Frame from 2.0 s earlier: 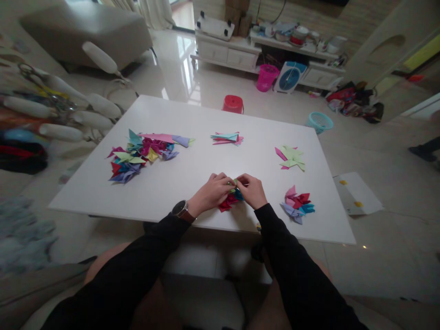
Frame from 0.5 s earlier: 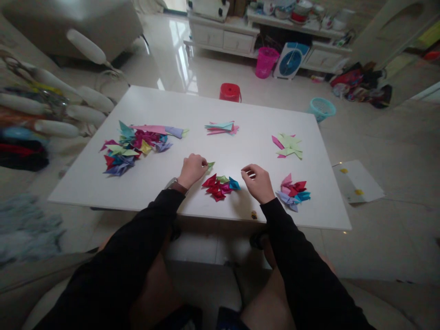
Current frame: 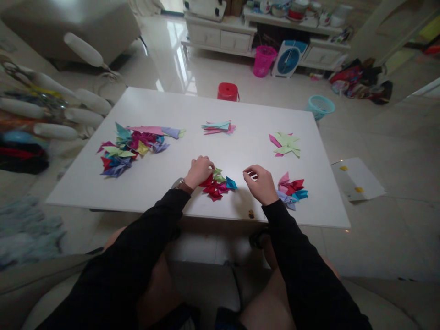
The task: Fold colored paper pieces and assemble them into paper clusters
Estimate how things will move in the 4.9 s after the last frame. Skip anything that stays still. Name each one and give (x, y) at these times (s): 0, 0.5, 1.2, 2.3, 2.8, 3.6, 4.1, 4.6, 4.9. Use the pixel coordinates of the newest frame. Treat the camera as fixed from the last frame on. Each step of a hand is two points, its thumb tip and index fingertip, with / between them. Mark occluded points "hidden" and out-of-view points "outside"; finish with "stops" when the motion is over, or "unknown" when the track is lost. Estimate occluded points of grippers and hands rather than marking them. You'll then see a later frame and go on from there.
light green paper crane: (218, 175) (207, 175) stops
lavender paper crane: (119, 161) (119, 161) hidden (212, 157) (232, 167) (224, 171) (223, 181) stops
left hand: (211, 169)/(213, 171) (196, 162)/(196, 157) (145, 161)/(132, 162) (206, 157)/(211, 155) (225, 167)/(227, 166) (217, 171)/(221, 172) (218, 178)/(223, 180) stops
right hand: (245, 174)/(243, 176) (240, 175)/(239, 178) (232, 177)/(232, 179) (231, 170)/(230, 174) (238, 169)/(236, 161) (229, 167)/(233, 160) (224, 171)/(229, 166) (226, 173)/(233, 165) (226, 173)/(234, 165)

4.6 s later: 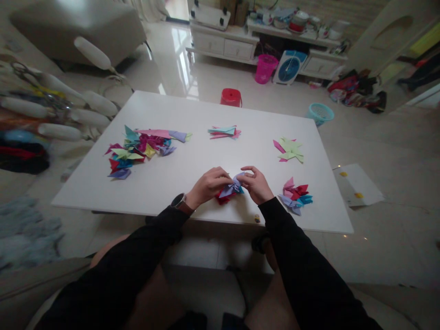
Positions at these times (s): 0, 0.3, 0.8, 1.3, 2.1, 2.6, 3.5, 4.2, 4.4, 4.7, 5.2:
lavender paper crane: (234, 185) (235, 185) (234, 185) (235, 183) (232, 175) (229, 172) (231, 175) (231, 180) stops
left hand: (229, 183)/(235, 185) (229, 184)/(235, 185) (228, 183)/(234, 185) (229, 184)/(233, 185) (226, 176)/(229, 175) (225, 171)/(224, 170) (227, 173)/(226, 173) (228, 176)/(228, 176) (228, 175)/(226, 172) stops
right hand: (236, 177)/(243, 170) (237, 178)/(243, 170) (235, 177)/(239, 172) (235, 178)/(242, 169) (244, 169)/(246, 169) (233, 179)/(239, 170) (236, 175)/(239, 170) (235, 176)/(234, 177) stops

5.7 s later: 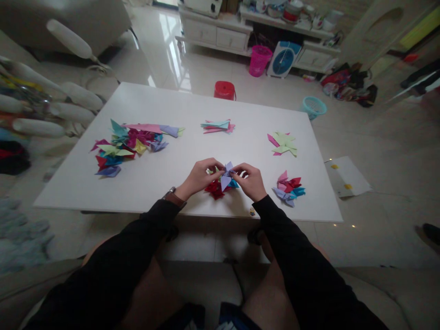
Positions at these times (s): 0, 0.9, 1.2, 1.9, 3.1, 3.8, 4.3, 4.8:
lavender paper crane: (226, 175) (277, 183) (277, 183) hidden (276, 181) stops
light green paper crane: (113, 149) (113, 149) (113, 149) (113, 149) (226, 149) (238, 165) (231, 172) (229, 171)
left hand: (224, 172)/(224, 170) (221, 169)/(225, 167) (219, 169)/(225, 166) (162, 159)/(157, 154) (224, 175)/(235, 161) (223, 174)/(226, 171) (229, 172)/(228, 167) (229, 172)/(226, 166)
right hand: (232, 172)/(231, 174) (283, 181)/(281, 182) (283, 183)/(281, 182) (256, 174)/(254, 170) (244, 161)/(244, 158) (242, 166)/(243, 166) (235, 171)/(235, 171) (233, 171)/(235, 171)

